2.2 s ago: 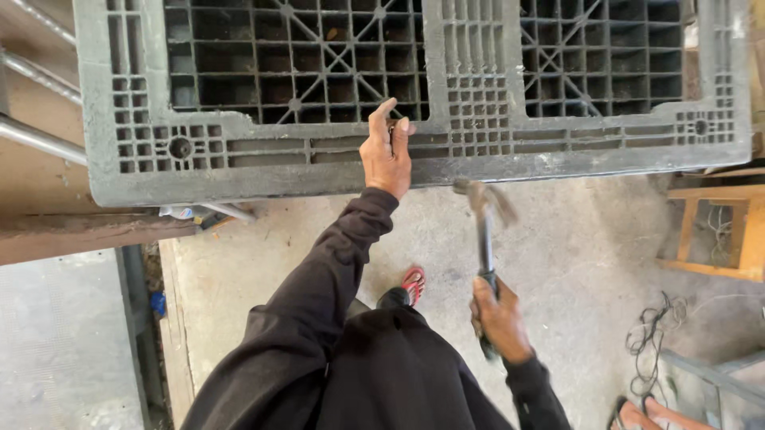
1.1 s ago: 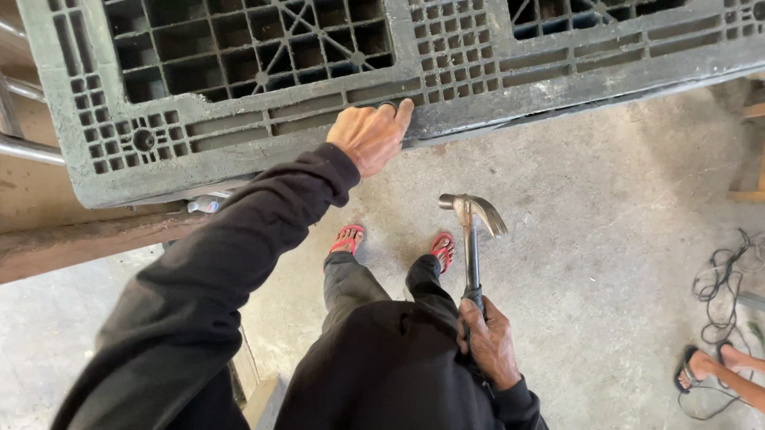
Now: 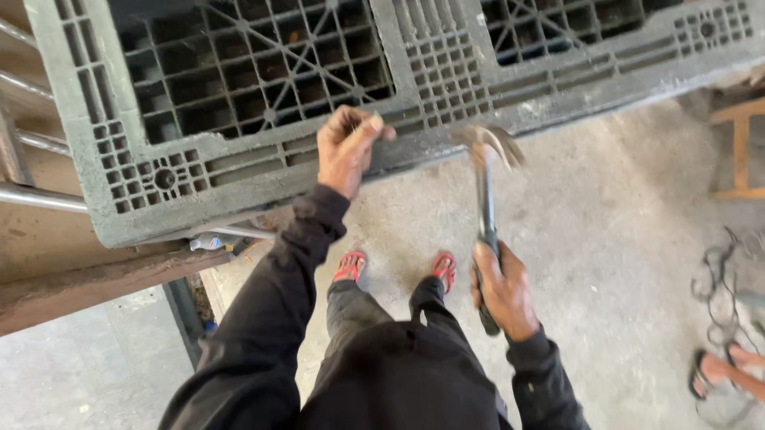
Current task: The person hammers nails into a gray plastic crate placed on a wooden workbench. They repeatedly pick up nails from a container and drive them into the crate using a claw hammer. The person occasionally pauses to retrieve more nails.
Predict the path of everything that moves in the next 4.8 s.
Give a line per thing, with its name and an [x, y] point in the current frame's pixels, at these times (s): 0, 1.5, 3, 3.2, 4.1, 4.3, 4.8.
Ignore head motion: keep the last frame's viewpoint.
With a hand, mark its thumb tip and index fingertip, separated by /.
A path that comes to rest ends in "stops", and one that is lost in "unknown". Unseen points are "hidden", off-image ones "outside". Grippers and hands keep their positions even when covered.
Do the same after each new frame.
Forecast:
claw hammer: [485, 215] [474, 223] [523, 231] [482, 223] [731, 264] [505, 216] [488, 219]
handful of nails: [351, 127] hidden hidden hidden hidden hidden [363, 98]
left hand: [378, 124]/[374, 127] [430, 162]/[433, 152] [419, 144]/[432, 124] [388, 106]/[390, 99] [390, 100]/[379, 74] [388, 98]/[376, 69] [371, 89]/[358, 76]
right hand: [480, 248]/[474, 258] [469, 262]/[463, 274] [508, 277]/[499, 281] [494, 272]/[492, 285] [679, 283]/[634, 274] [509, 253]/[504, 264] [490, 244]/[487, 257]

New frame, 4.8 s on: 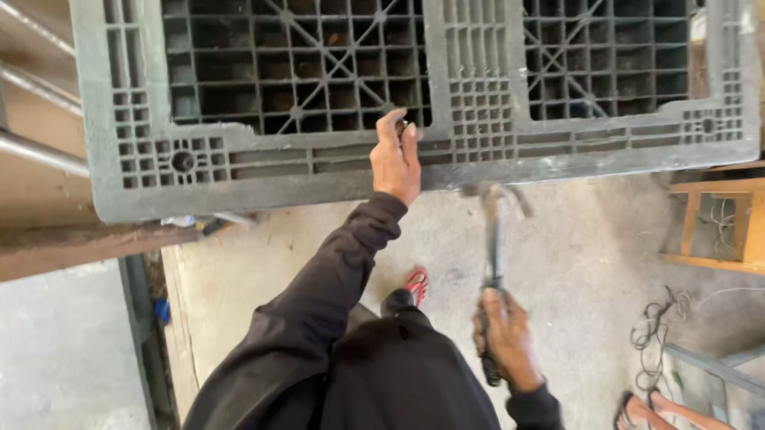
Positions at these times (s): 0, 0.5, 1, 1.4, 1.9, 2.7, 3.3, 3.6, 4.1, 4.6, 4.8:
claw hammer: [493, 263] [490, 264] [467, 308] [556, 274] [544, 247] [515, 254] [523, 254] [517, 257] [522, 254] [541, 259] [556, 268]
handful of nails: [400, 127] [405, 165] [409, 204] [411, 229] [469, 267] [483, 219] [493, 182] [486, 183] [489, 186] stops
left hand: [411, 120]/[401, 104] [430, 124]/[422, 118] [407, 182]/[421, 152] [417, 213]/[424, 209] [469, 243]/[483, 241] [490, 205]/[488, 218] [513, 189]/[514, 178] [506, 188]/[507, 180] [510, 191]/[510, 183] stops
right hand: [492, 288]/[485, 298] [484, 294]/[474, 311] [462, 336]/[452, 348] [524, 306]/[519, 307] [534, 275]/[522, 282] [507, 280]/[498, 287] [515, 284]/[508, 292] [511, 288]/[507, 294] [515, 285]/[508, 293] [535, 297]/[527, 306] [551, 305]/[539, 312]

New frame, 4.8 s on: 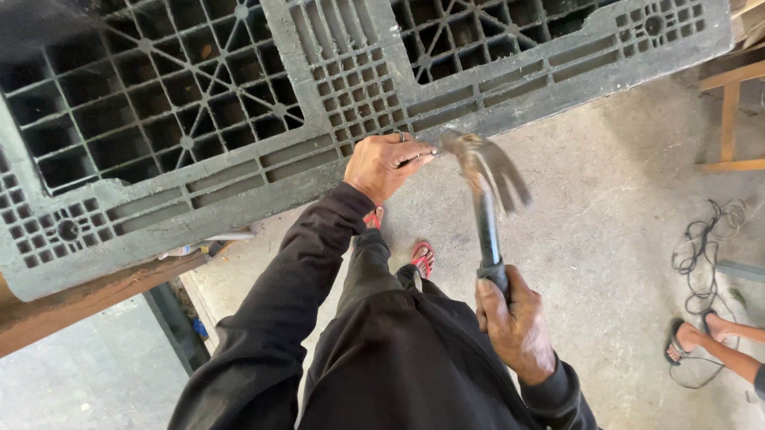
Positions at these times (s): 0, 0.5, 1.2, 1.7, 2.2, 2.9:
claw hammer: [488, 234] [512, 236] [521, 229] [585, 223] [739, 281] outside
handful of nails: [405, 162] [406, 163] [399, 149] [369, 122] [369, 114] [361, 109]
left hand: [429, 160]/[430, 149] [429, 161]/[431, 151] [415, 141]/[425, 128] [375, 97]/[371, 73] [376, 93]/[366, 70] [366, 88]/[356, 69]
right hand: [482, 278]/[479, 285] [494, 275]/[494, 280] [509, 276]/[503, 279] [549, 281]/[528, 271] [667, 285]/[625, 267] [640, 274]/[620, 277]

